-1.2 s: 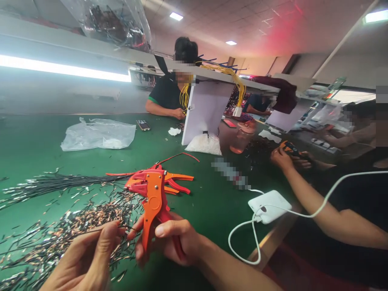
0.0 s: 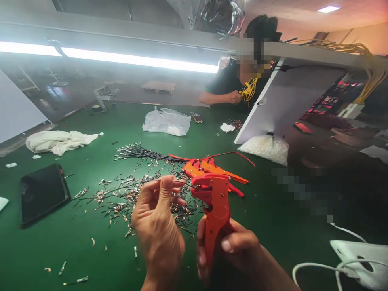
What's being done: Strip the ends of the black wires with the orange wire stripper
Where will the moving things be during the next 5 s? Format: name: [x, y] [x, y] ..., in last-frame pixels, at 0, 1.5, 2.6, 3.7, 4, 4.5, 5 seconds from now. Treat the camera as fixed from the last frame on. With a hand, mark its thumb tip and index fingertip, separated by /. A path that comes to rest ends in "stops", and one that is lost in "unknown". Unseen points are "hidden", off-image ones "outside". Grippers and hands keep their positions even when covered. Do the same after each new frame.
orange wire stripper: [218, 213] [236, 198] [240, 191] [229, 211] [227, 215] stops
black wire with metal terminal: [159, 185] [169, 194] hidden [167, 190] [173, 192] [173, 194] hidden
left hand: [171, 175]/[169, 184] [195, 190]/[190, 202] [213, 203]/[221, 192] [182, 194]/[185, 194] [188, 195]/[190, 199] [190, 199]/[193, 202] [187, 198]/[192, 201]
right hand: [225, 249]/[199, 238] [231, 226]/[209, 188] [233, 212]/[222, 189] [241, 243]/[217, 237] [238, 245]/[215, 239] [236, 246]/[216, 239] [234, 244]/[223, 254]

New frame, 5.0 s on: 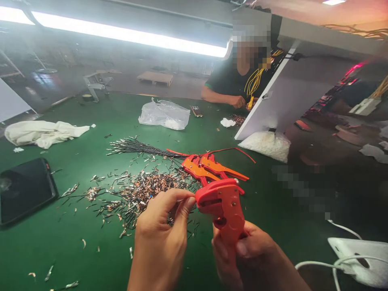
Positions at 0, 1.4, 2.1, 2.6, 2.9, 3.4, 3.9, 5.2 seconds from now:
orange wire stripper: [230, 218] [239, 199] [226, 216] [217, 224] [216, 220] [222, 206] [217, 215] [217, 227]
black wire with metal terminal: hidden hidden [164, 188] [155, 191] [152, 190] [142, 189] [138, 192] [122, 195]
left hand: [188, 199]/[194, 203] [192, 193]/[197, 232] [188, 182]/[185, 193] [179, 182]/[178, 193] [179, 181]/[177, 191] [169, 183]/[168, 186] [172, 189]/[166, 185] [169, 190]/[167, 194]
right hand: [240, 250]/[226, 258] [242, 215]/[235, 232] [228, 236]/[218, 254] [219, 243]/[212, 259] [222, 241]/[209, 255] [232, 245]/[204, 217] [227, 252]/[199, 243] [219, 275]/[198, 259]

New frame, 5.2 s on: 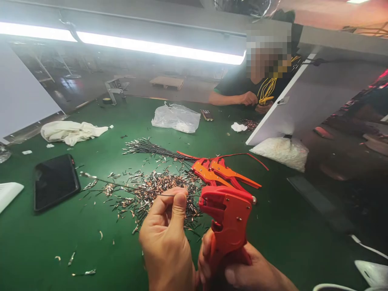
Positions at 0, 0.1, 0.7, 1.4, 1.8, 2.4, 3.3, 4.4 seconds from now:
orange wire stripper: [229, 230] [229, 228] [228, 226] [227, 231] [227, 232] [234, 227] [230, 228] [242, 198]
black wire with metal terminal: [141, 191] [141, 191] [143, 195] [126, 203] [130, 195] [152, 177] [152, 180] [177, 178]
left hand: [184, 190]/[180, 194] [186, 191]/[181, 193] [197, 193]/[182, 194] [184, 197]/[180, 199] [184, 197]/[183, 203] [192, 192]/[195, 200] [190, 190]/[190, 212] [210, 198]/[206, 218]
right hand: [232, 279]/[209, 260] [232, 280]/[208, 256] [234, 278]/[208, 255] [235, 280]/[208, 254] [234, 277]/[209, 260] [243, 261]/[226, 273] [226, 265]/[218, 272] [243, 213]/[261, 184]

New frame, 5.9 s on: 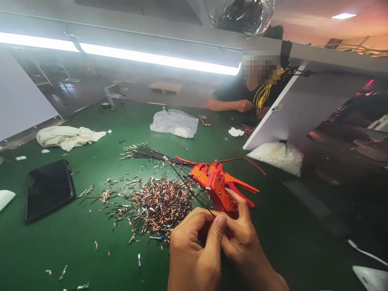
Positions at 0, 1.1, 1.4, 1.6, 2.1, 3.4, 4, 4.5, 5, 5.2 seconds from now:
orange wire stripper: [219, 194] [227, 195] [229, 203] [241, 204] [238, 210] [230, 228] [232, 227] [229, 224] [233, 226] [226, 233]
black wire with metal terminal: [191, 192] [200, 196] [173, 189] [174, 196] [129, 221] [152, 250] [175, 247] [186, 226] [138, 202] [146, 202]
left hand: [220, 216]/[228, 231] [227, 217]/[228, 222] [200, 201]/[193, 200] [198, 197]/[192, 200] [175, 206]/[173, 205] [196, 220]/[202, 221] [208, 220]/[218, 224] [214, 219]/[218, 229] [171, 196]/[170, 211] [178, 198]/[177, 216]
right hand: [217, 221]/[206, 216] [225, 232]/[222, 240] [237, 248]/[237, 248] [246, 226]/[246, 188] [249, 238]/[231, 224] [236, 280]/[211, 253] [230, 254]/[213, 250] [231, 237]/[218, 247] [241, 268]/[216, 253] [236, 279]/[210, 262]

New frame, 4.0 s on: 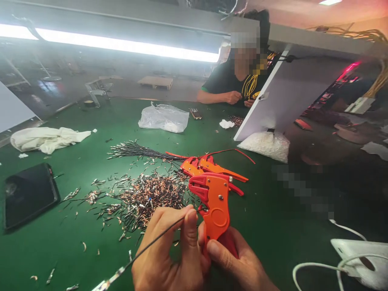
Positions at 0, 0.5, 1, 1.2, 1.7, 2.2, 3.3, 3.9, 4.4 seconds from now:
orange wire stripper: [216, 217] [215, 214] [216, 216] [210, 223] [207, 232] [208, 235] [213, 227] [232, 195] [231, 194]
black wire with metal terminal: [153, 242] [168, 220] [114, 201] [125, 200] [116, 200] [124, 199] [137, 199] [151, 196] [178, 201]
left hand: [189, 212]/[198, 215] [196, 210]/[200, 220] [150, 192]/[152, 206] [159, 194]/[159, 211] [148, 195]/[149, 218] [152, 195]/[153, 219] [160, 194]/[162, 219] [177, 197]/[178, 213] [196, 202]/[196, 203]
right hand: [212, 242]/[199, 240] [215, 226]/[206, 237] [222, 254]/[200, 243] [217, 265]/[195, 252] [210, 284]/[192, 272] outside/[191, 270] [209, 264]/[205, 269] [219, 217]/[226, 183] [209, 216]/[206, 216]

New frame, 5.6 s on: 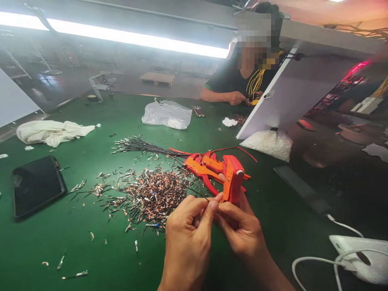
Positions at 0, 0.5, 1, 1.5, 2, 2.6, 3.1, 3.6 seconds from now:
orange wire stripper: [232, 186] [239, 192] [241, 185] [224, 206] [216, 219] [240, 207] [237, 207] [237, 212]
black wire with metal terminal: [193, 191] [150, 193] [139, 193] [122, 196] [136, 191] [185, 194] [194, 191] [188, 190]
left hand: [216, 204]/[220, 214] [173, 186]/[174, 191] [163, 185]/[164, 185] [144, 186]/[150, 190] [160, 185]/[162, 191] [213, 200]/[215, 217] [217, 205]/[220, 224] [206, 197]/[202, 206]
right hand: [212, 213]/[208, 213] [250, 217]/[243, 169] [239, 202]/[233, 175] [228, 234]/[217, 213] [221, 272]/[197, 208] [248, 253]/[212, 208] [247, 250]/[208, 210] [244, 263]/[206, 218]

